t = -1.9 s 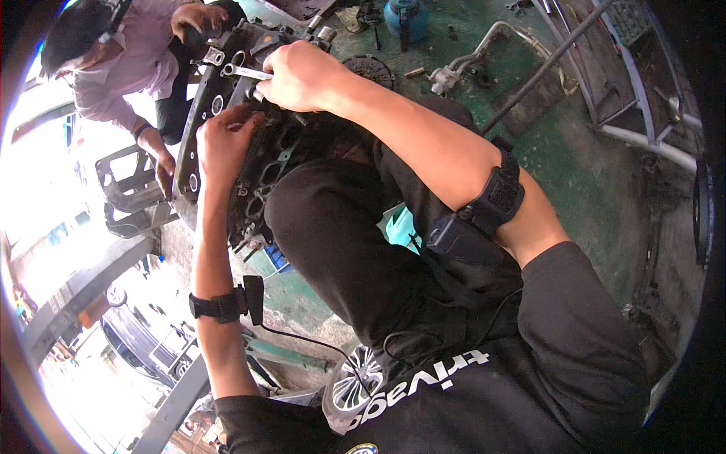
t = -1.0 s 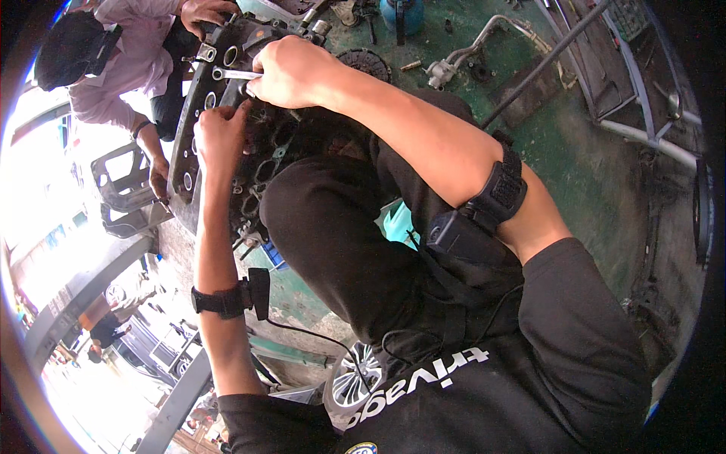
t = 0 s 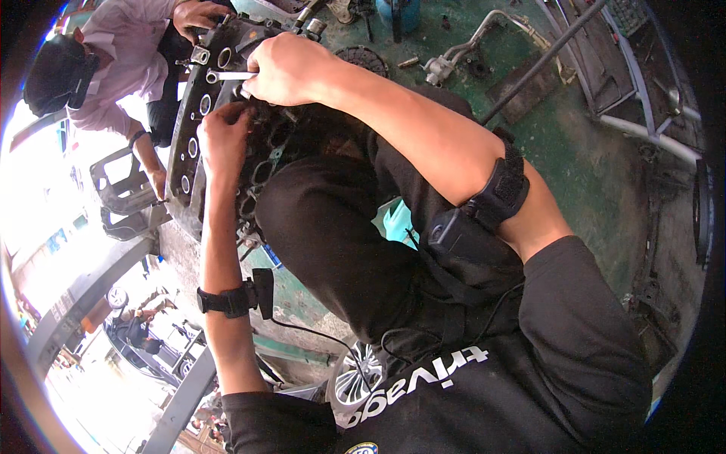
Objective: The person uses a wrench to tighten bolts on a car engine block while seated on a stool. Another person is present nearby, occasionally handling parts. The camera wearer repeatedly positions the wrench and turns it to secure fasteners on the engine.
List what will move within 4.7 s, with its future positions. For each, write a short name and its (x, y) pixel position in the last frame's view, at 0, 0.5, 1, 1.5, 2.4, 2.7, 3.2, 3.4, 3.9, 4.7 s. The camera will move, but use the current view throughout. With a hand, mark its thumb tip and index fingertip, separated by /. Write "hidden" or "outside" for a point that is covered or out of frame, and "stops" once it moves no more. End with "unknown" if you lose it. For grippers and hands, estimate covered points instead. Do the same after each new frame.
silver combination wrench: (245, 76) (246, 78) (248, 78) (246, 80) (263, 83) (266, 79) (278, 140) (274, 140) (272, 83) (246, 143)
left hand: (248, 110)/(240, 104) (248, 116)/(236, 103) (245, 117)/(237, 110) (243, 125)/(238, 107) (205, 105)/(204, 115) (209, 99)/(203, 106) (205, 100)/(207, 107) (208, 101)/(209, 109) stops
right hand: (248, 89)/(258, 79) (248, 91)/(260, 81) (249, 89)/(261, 80) (250, 92)/(267, 88) (265, 81)/(272, 66) (265, 82)/(276, 66) (258, 122)/(263, 143) (252, 123)/(260, 145) (266, 87)/(289, 66) (235, 130)/(236, 147)

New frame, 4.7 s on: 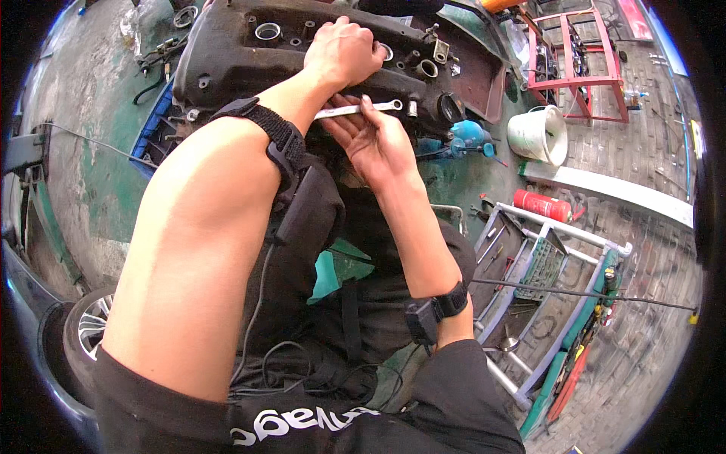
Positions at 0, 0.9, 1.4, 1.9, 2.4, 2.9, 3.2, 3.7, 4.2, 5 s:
silver combination wrench: (356, 109) (414, 120) (358, 144) (415, 120) (407, 123) (375, 141) (387, 149) (344, 126) (410, 132) (387, 118)
left hand: (381, 45)/(360, 47) (384, 50)/(359, 50) (382, 46)/(359, 47) (375, 48)/(365, 39) (244, 26)/(229, 17) (242, 26)/(231, 19) (243, 23)/(231, 19) (244, 21)/(233, 15) (299, 73)/(281, 77) (294, 78)/(278, 74)
right hand: (369, 95)/(346, 97) (416, 121)/(420, 141) (379, 114)/(349, 124) (419, 127)/(419, 127) (408, 126)/(410, 144) (385, 126)/(364, 126) (391, 147)/(371, 149) (339, 137)/(319, 138) (405, 141)/(393, 146) (387, 136)/(375, 142)

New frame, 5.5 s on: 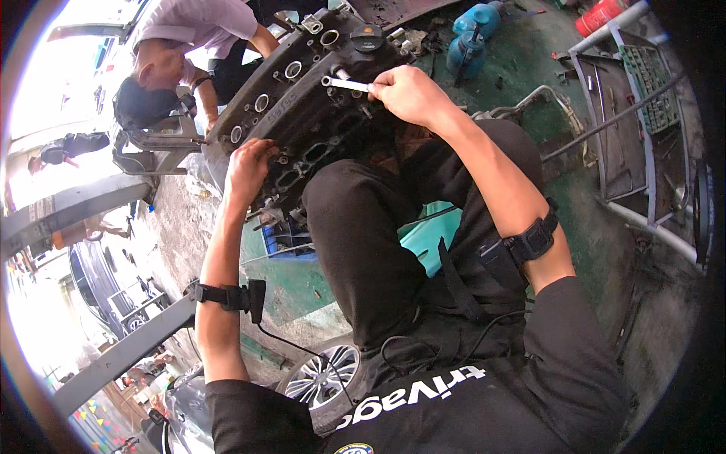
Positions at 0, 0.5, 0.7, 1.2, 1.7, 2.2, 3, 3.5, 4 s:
silver combination wrench: (360, 86) (351, 97) (351, 95) (352, 96) (357, 93) (360, 93) (371, 98) (327, 129) (367, 86)
left hand: (271, 149)/(270, 141) (269, 139)/(264, 153) (271, 138)/(268, 152) (271, 148)/(271, 145) (269, 152)/(271, 138) (275, 141)/(267, 154) (285, 142)/(277, 146) (291, 133)/(280, 144) (347, 88)/(332, 94)
right hand: (370, 89)/(373, 94) (362, 99)/(365, 102) (363, 96)/(366, 100) (365, 99)/(366, 101) (369, 96)/(369, 98) (377, 97)/(376, 93) (384, 100)/(399, 114) (338, 130)/(342, 148) (376, 98)/(380, 107)

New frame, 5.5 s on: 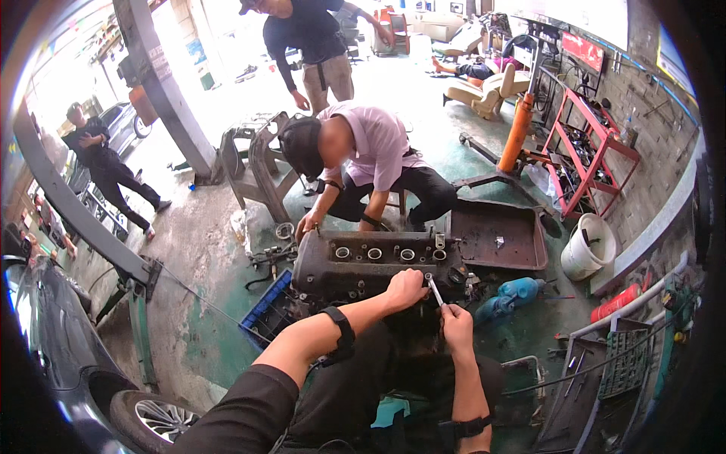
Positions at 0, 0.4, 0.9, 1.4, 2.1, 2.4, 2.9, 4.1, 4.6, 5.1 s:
silver combination wrench: (439, 299) (438, 298) (440, 299) (441, 304) (447, 298) (435, 304) (387, 284) (441, 302) (392, 280) (446, 299)
left hand: (425, 291)/(414, 288) (423, 286)/(414, 284) (415, 286)/(413, 288) (342, 243)/(336, 246) (324, 242)/(304, 240) (322, 241)/(304, 240) (323, 240)/(303, 240) (322, 240)/(303, 237) (326, 241)/(307, 238) (327, 243)/(309, 242)
right hand: (444, 305)/(438, 314) (444, 306)/(438, 314) (446, 307)/(441, 315) (450, 310)/(444, 318) (457, 303)/(457, 314) (439, 311)/(436, 326) (389, 281)/(375, 280) (443, 305)/(445, 321) (394, 276)/(381, 272) (451, 301)/(457, 317)

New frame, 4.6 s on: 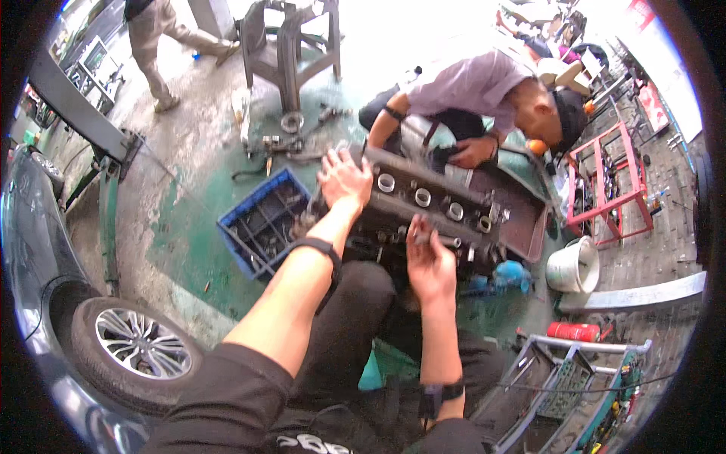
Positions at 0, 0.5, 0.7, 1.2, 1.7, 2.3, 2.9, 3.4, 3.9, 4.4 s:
silver combination wrench: (436, 237) (467, 268) (468, 266) (467, 262) (467, 266) (437, 254) (476, 263) (474, 262) (447, 280) (427, 261)
right hand: (439, 232)/(427, 224) (472, 274)/(469, 290) (476, 272)/(477, 282) (475, 267)/(479, 278) (470, 270)/(469, 290) (435, 249)/(417, 247) (483, 268)/(484, 281) (482, 266)/(484, 279) (446, 274)/(434, 286) (425, 266)/(407, 268)

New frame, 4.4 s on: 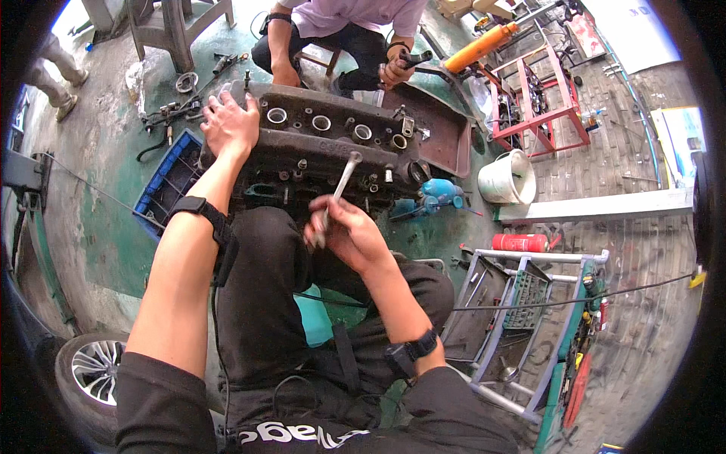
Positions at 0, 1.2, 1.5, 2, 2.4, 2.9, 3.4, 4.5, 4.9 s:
silver combination wrench: (338, 193) (334, 198) (307, 171) (404, 189) (394, 185) (394, 188) (339, 170) (391, 189) (390, 191)
right hand: (336, 199)/(317, 205) (335, 185)/(319, 196) (304, 176)/(282, 190) (410, 194)/(412, 194) (402, 192)/(403, 191) (398, 191)/(397, 198) (344, 158)/(320, 153) (398, 192)/(407, 207) (392, 194)/(400, 221)

